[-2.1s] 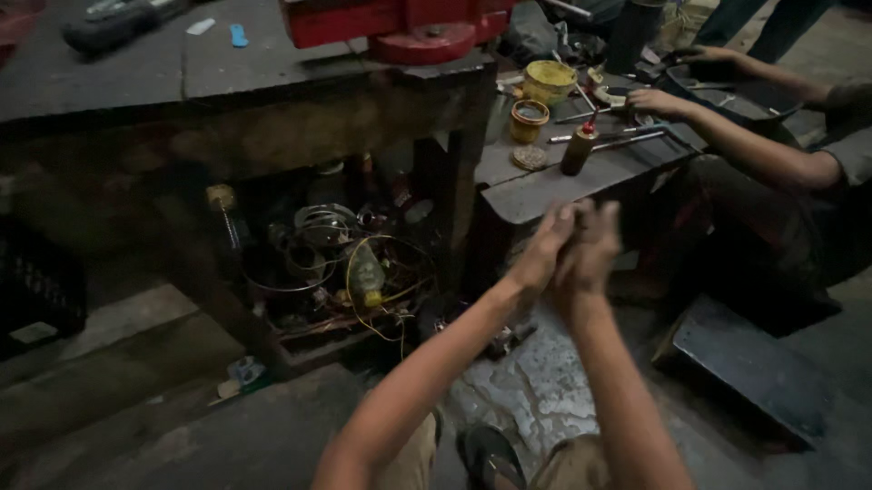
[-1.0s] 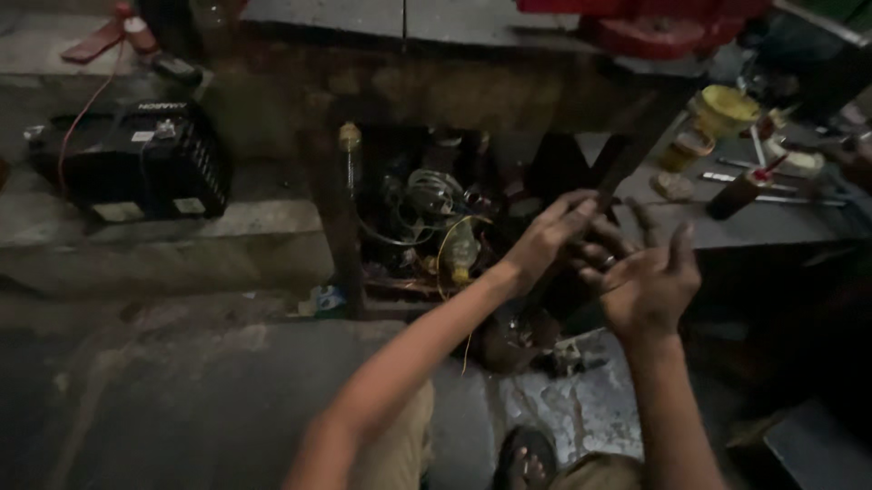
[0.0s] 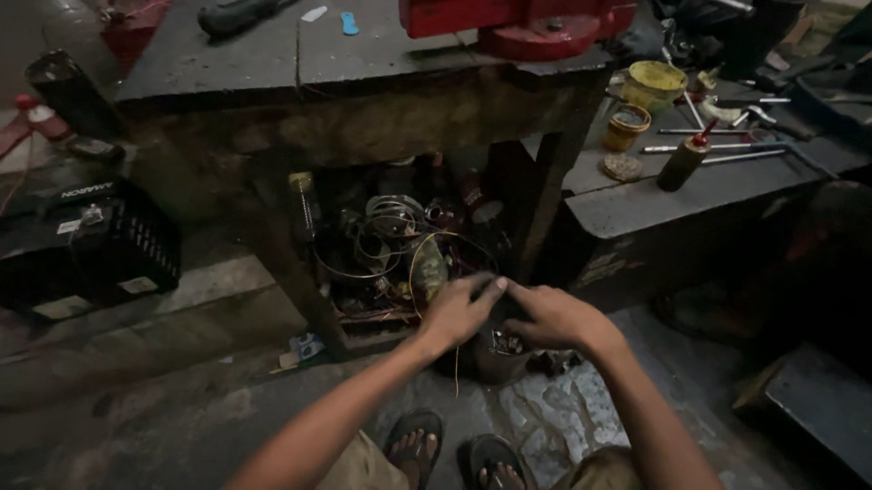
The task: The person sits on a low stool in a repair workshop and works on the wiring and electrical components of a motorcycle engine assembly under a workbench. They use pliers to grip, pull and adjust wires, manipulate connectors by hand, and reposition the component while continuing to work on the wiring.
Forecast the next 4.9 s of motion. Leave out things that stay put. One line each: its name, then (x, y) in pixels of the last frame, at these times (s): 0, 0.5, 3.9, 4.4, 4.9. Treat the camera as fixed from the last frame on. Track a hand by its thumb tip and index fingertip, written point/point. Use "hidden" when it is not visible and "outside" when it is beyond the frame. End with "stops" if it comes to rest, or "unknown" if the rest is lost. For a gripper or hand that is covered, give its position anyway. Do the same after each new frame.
left hand: (505, 281)/(496, 273) outside (463, 383)/(445, 374) (473, 350)/(479, 295) (484, 384)/(503, 332)
right hand: (508, 325)/(500, 276) (515, 275)/(520, 260) (491, 282)/(488, 265) (492, 327)/(478, 269) (630, 451)/(663, 362)

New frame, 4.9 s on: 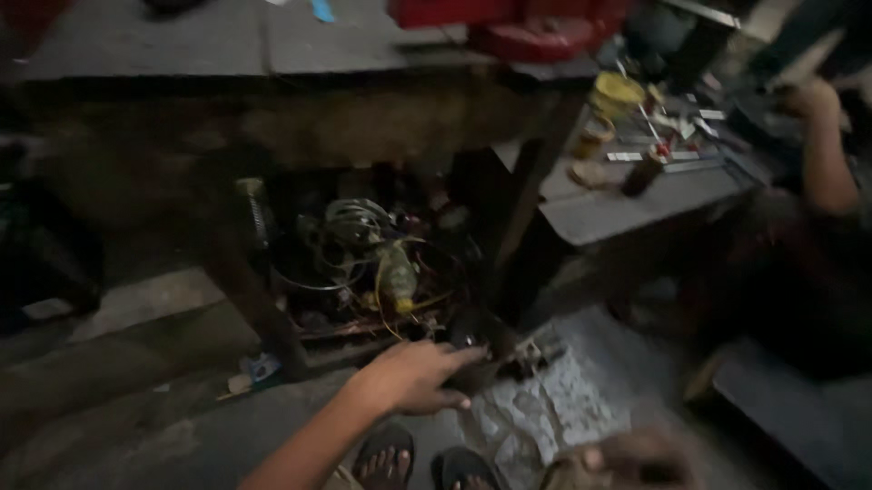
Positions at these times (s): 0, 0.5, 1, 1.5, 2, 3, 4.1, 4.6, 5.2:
left hand: (464, 410)/(481, 351) (450, 420)/(470, 350) (454, 411)/(471, 350) (495, 448)/(496, 440) (447, 432)/(436, 410) (391, 349)/(391, 317) (438, 294)/(433, 309) (392, 316)/(381, 318) (381, 308)/(389, 277)
right hand: outside/(707, 407) (853, 126)/(851, 83) (575, 232)/(560, 191) (415, 298)/(415, 292) (375, 379)/(374, 342) (419, 412)/(417, 403) (420, 314)/(412, 294) (427, 286)/(426, 291) (483, 259)/(495, 279)

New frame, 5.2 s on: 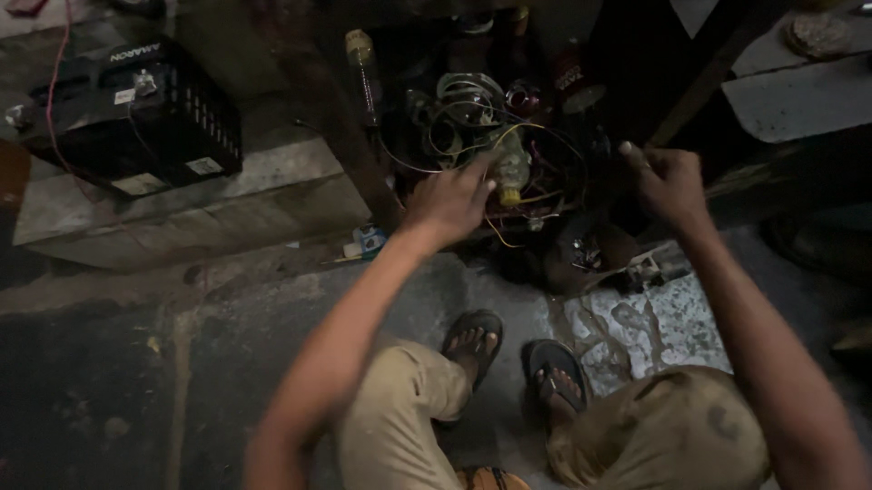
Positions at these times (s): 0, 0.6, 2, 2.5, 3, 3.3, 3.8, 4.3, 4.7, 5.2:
red-handled pliers: hidden hidden hidden hidden hidden hidden (665, 258) (598, 273) (604, 267) (605, 261)
yellow wire: (504, 133) (504, 133) (504, 133) (504, 133) (504, 133) (504, 133) (517, 154) (536, 157) (537, 155) (517, 160)
left hand: (489, 195)/(502, 162) (519, 269)/(516, 259) unknown
right hand: (616, 151)/(625, 177) (639, 226)/(649, 219) outside outside outside (514, 145)/(494, 88) (610, 304)/(602, 252) (596, 312)/(580, 271) (598, 300)/(599, 243) (591, 281)/(597, 232)

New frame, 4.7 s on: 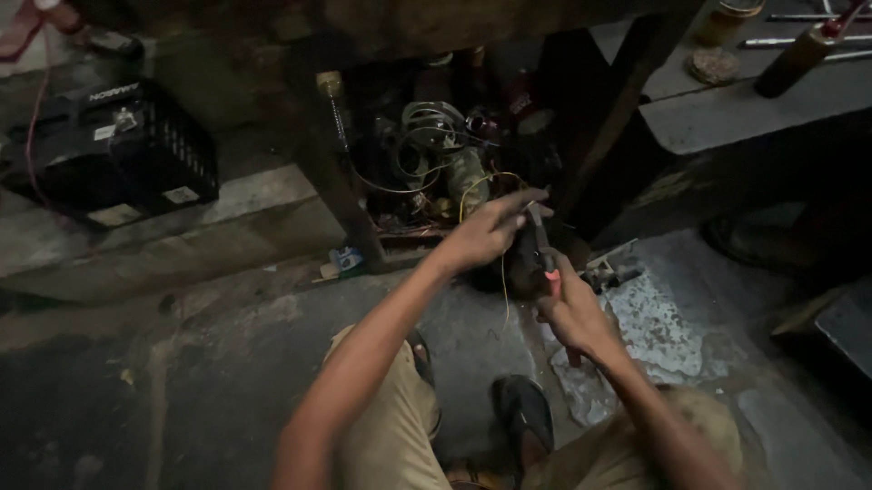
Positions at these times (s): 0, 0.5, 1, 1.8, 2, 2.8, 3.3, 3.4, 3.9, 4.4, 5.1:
red-handled pliers: (550, 272) (551, 267) (548, 266) (539, 264) (538, 263) (537, 255) (534, 257) (535, 254) (527, 246) (523, 253) (522, 257)
left hand: (525, 219)/(548, 188) (515, 235)/(523, 174) (514, 247)/(514, 156) (502, 248)/(500, 166) (508, 225)/(500, 204) (513, 225)/(506, 221) (511, 226)/(513, 221) (512, 222)/(513, 219) (506, 216)/(511, 227) (501, 222)/(504, 218) (495, 231)/(494, 229)
right hand: (547, 302)/(545, 252) (540, 285)/(543, 242) (533, 274)/(539, 244) (532, 273)/(536, 244) (520, 266)/(518, 268) (518, 271)/(523, 254) (517, 269)/(518, 262) (517, 266)/(515, 251) (520, 255)/(526, 215) (511, 270)/(507, 267) (512, 274)/(510, 282)

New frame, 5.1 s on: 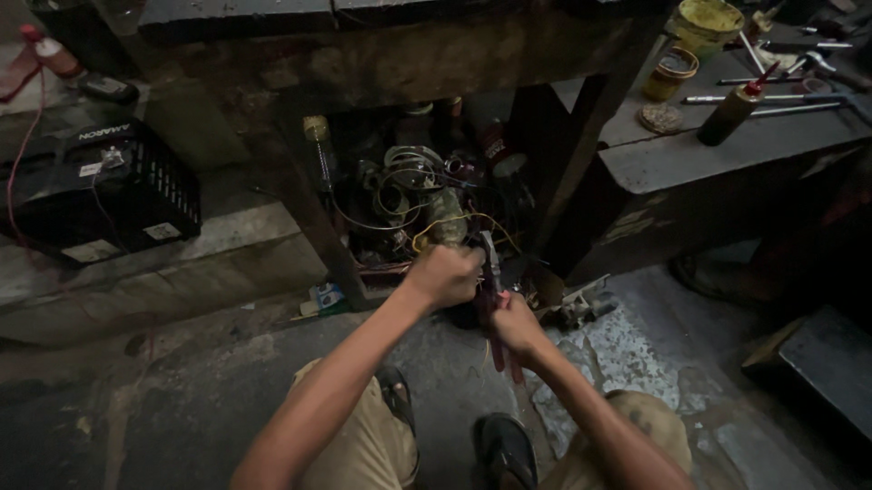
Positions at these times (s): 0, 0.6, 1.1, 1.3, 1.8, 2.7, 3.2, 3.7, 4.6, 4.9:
red-handled pliers: (499, 293) (497, 282) (493, 288) (495, 290) (497, 276) (515, 269) (525, 265) (549, 243) (507, 270) (507, 274)
yellow wire: (459, 216) (472, 218) (440, 220) (444, 215) (455, 219) (447, 218) (447, 216) (464, 217) stops
left hand: (471, 267)/(471, 266) (474, 257)/(479, 264) (465, 267)/(468, 258) (465, 273)/(469, 262) (475, 250)/(480, 244) (479, 257)/(469, 243) (484, 244)/(472, 243) (520, 247)/(496, 245) (472, 223)/(481, 201) (470, 222)/(478, 200)
right hand: (489, 310)/(488, 318) (494, 294)/(498, 266) (492, 315)/(481, 306) (489, 315)/(483, 311) (491, 291)/(488, 262) (509, 288)/(505, 278) (524, 288)/(511, 268) (529, 255)/(523, 242) (499, 287)/(499, 267) (498, 292)/(497, 278)

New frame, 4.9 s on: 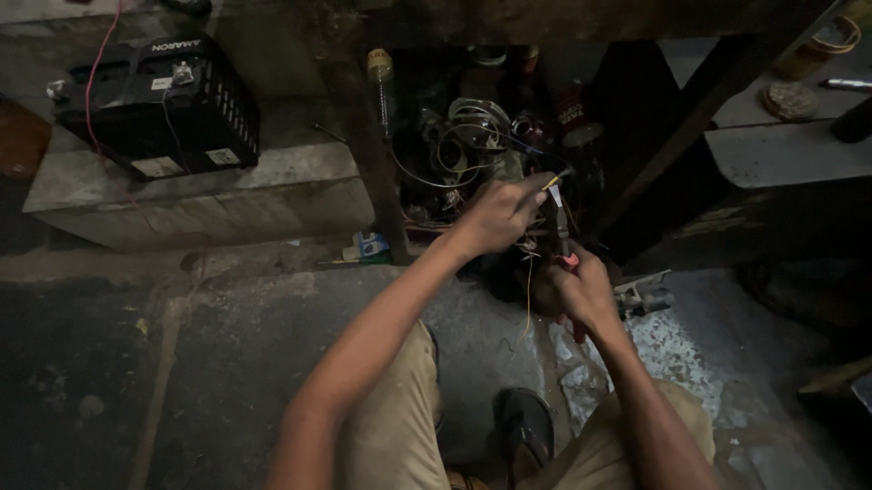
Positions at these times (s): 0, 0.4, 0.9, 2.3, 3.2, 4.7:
red-handled pliers: (565, 253) (561, 252) (557, 253) (543, 239) (573, 248) (545, 250)
yellow wire: (538, 191) (537, 189) (537, 188) (515, 183) stops
left hand: (542, 194)/(554, 171) (540, 194)/(553, 170) (541, 194)/(551, 173) (511, 224)/(520, 195) (509, 198)/(516, 190) (515, 218)/(528, 196)
right hand: (553, 270)/(553, 256) (550, 271)/(541, 259) (542, 267)/(540, 258) (551, 250)/(558, 224) (561, 267)/(556, 250) (545, 267)/(551, 240)

